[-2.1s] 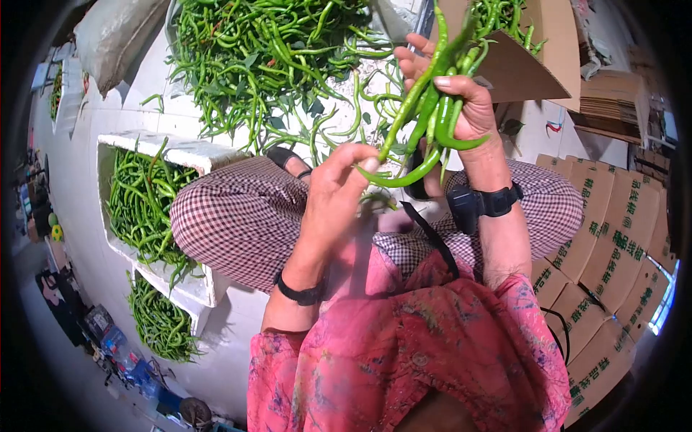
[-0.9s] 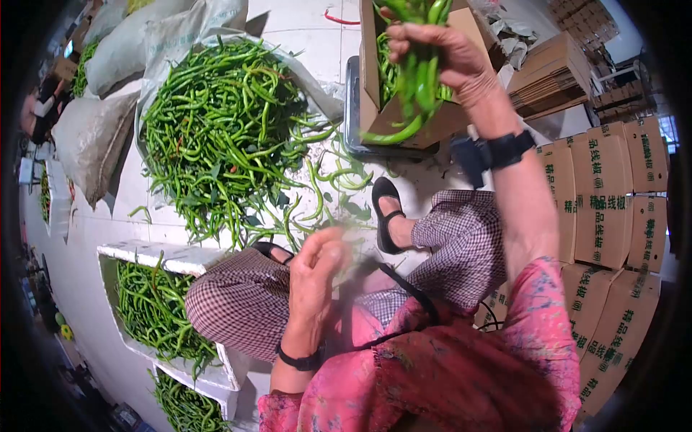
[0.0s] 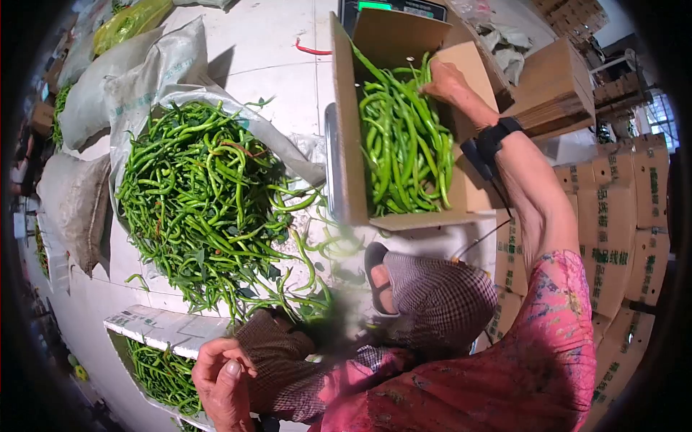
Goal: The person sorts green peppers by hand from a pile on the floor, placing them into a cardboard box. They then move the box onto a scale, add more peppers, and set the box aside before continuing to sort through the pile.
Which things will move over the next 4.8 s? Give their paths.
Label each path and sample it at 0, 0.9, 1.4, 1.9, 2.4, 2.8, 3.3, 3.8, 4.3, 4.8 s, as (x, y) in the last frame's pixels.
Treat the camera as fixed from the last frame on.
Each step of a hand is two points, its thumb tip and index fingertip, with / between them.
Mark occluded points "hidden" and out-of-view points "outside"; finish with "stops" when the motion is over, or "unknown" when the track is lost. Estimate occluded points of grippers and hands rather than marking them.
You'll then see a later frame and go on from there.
open cardboard box: (413, 132) (413, 132) (413, 132) (389, 166) (401, 163) stops
single long green pepper: hidden (430, 31) (404, 84) hidden hidden hidden hidden hidden hidden hidden
left hand: (234, 364)/(231, 341) (205, 299)/(206, 292) (229, 307)/(232, 303) (251, 305)/(252, 302) (283, 312)/(283, 301) (296, 309)/(298, 302) (277, 308)/(283, 300) (287, 312)/(296, 305) (258, 305)/(247, 293) (281, 303)/(280, 295)
right hand: (420, 101)/(426, 86) outside (397, 102)/(414, 75) (393, 128)/(396, 98) (337, 295)/(333, 283) (305, 268)/(296, 261) (325, 315)/(325, 309) (283, 302)/(282, 304) (291, 291)/(281, 285) (330, 284)/(329, 284)

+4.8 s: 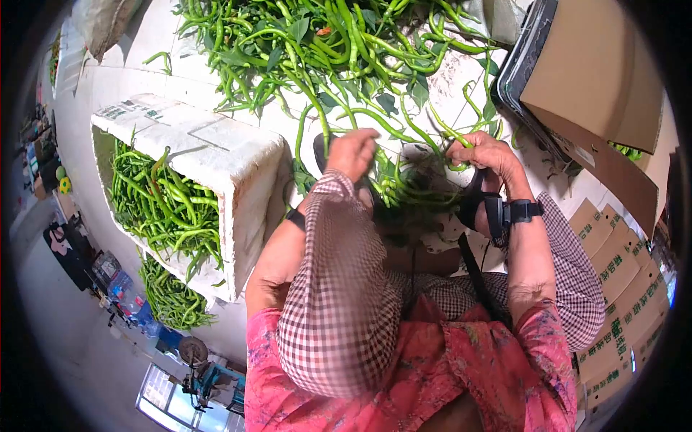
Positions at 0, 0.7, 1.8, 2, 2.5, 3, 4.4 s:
bunch of green peppers: hidden hidden (497, 63) (463, 42) (475, 59) (517, 123) (473, 145)
left hand: (372, 144)/(375, 134) (400, 153)/(417, 139) (427, 62)/(439, 41) (429, 129)/(440, 118) (379, 136)/(393, 117) (398, 159)/(400, 150) (432, 165)/(435, 154)
right hand: (457, 158)/(452, 157) (439, 78)/(438, 65) (479, 70)/(478, 71) (467, 60)/(468, 45) (470, 72)/(474, 57) (502, 116)/(501, 114) (466, 153)/(457, 144)

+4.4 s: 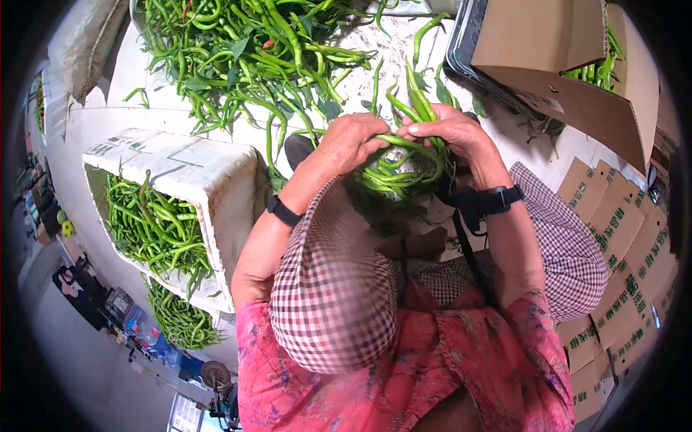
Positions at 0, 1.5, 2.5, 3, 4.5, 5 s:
bunch of green peppers: (422, 117) (386, 139) (380, 80) (377, 62) (488, 71) (547, 201)
handful of green peppers with leaf: hidden hidden (283, 36) (262, 60) hidden (405, 232)
left hand: (384, 145)/(385, 133) (274, 151)/(264, 139) (306, 53)/(296, 49) (282, 59)/(261, 65) unknown
right hand: (413, 126)/(407, 120) (389, 168)/(383, 159) (368, 87)/(367, 87) (361, 62)/(363, 63) (439, 77)/(423, 48) (513, 217)/(490, 156)

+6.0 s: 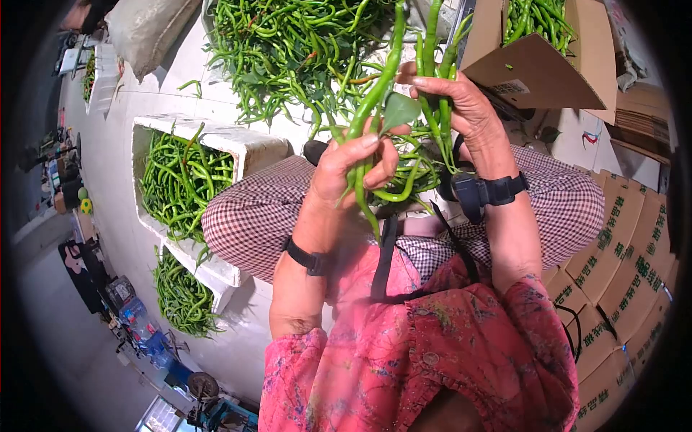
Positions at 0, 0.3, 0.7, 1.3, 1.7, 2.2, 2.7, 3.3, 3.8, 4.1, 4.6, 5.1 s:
bunch of green peppers: (435, 81) (438, 75) (466, 75) (388, 154) (421, 149) (443, 131) (446, 129) (427, 134) (422, 139) (419, 138) (441, 129) (427, 129)
handful of green peppers with leaf: (365, 135) (380, 141) (368, 163) (357, 152) hidden hidden hidden hidden hidden hidden hidden hidden
left hand: (370, 137)/(403, 128) (386, 144)/(422, 137) (372, 119)/(385, 109) (332, 104)/(340, 106) (304, 99)/(314, 93) (275, 103)/(288, 88) (374, 121)/(373, 111) (371, 108)/(364, 100) (394, 122)/(393, 111) (400, 119)/(391, 102) (379, 105)/(384, 87) (414, 126)/(407, 104)
right hand: (421, 81)/(407, 65) (419, 86)/(398, 70) (449, 76)/(448, 62) (372, 175)/(367, 147) (420, 156)/(401, 138) (443, 135)/(427, 119) (443, 127)/(428, 114) (422, 139)/(407, 122) (415, 133)/(402, 120) (406, 137)/(397, 116) (435, 122)/(419, 104) (432, 109)/(413, 99)

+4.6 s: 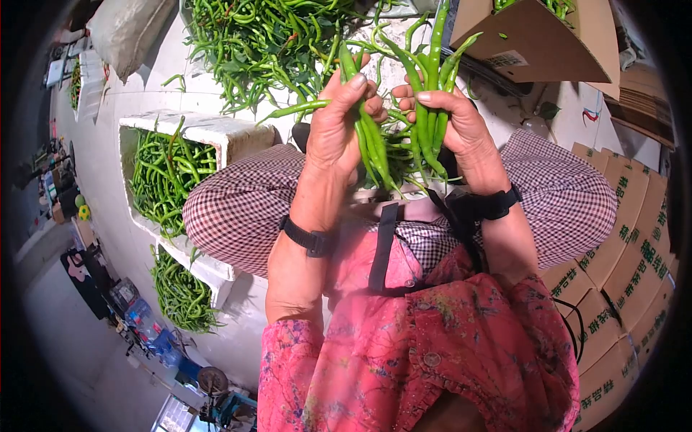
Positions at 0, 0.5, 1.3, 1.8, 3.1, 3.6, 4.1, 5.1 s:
bunch of green peppers: (430, 103) (415, 104) (408, 123) (423, 106) (430, 93) (427, 91) (432, 94) (364, 88)
small handful of green peppers: (361, 117) (372, 113) (355, 114) (366, 114) (339, 97) (354, 103) (357, 101) hidden
left hand: (357, 79)/(363, 60) (400, 100)/(390, 78) (361, 80)/(356, 70) (391, 91)/(382, 75) (351, 79)/(341, 65) (375, 86)/(362, 70) (374, 87)/(359, 71) (382, 93)/(365, 80)
right hand: (423, 95)/(405, 78) (419, 81)/(398, 72) (399, 141)/(399, 129) (425, 81)/(399, 83) (422, 113)/(398, 101) (417, 75)/(399, 73) (439, 59)/(402, 57) (387, 136)/(385, 83)

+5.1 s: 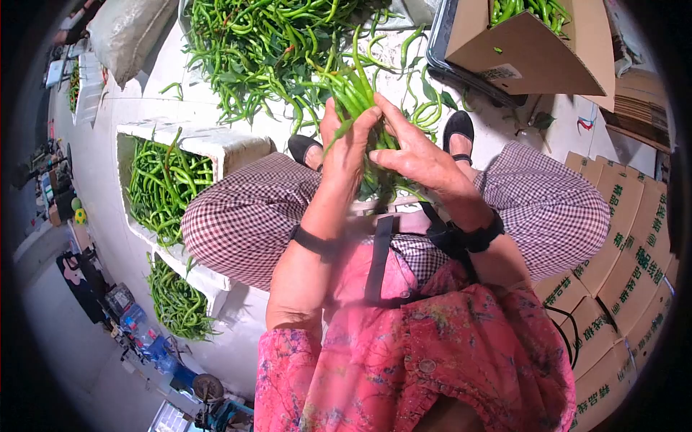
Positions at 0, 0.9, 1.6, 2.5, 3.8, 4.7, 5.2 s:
open cardboard box: (532, 43) (532, 43) (532, 43) (532, 43) (532, 43) (532, 43) outside
bunch of green peppers: (359, 106) (405, 119) (412, 108) (422, 82) outside outside outside
left hand: (377, 111)/(360, 97) (380, 125)/(376, 94) (407, 130)/(377, 81) (392, 112)/(372, 82) (252, 56)/(255, 48) (289, 112)/(292, 106) (298, 140)/(302, 135)
right hand: (381, 155)/(380, 100) (399, 114)/(386, 99) (432, 112)/(385, 81) (416, 90)/(397, 55) outside (595, 22)/(607, 14) (606, 75)/(593, 77)

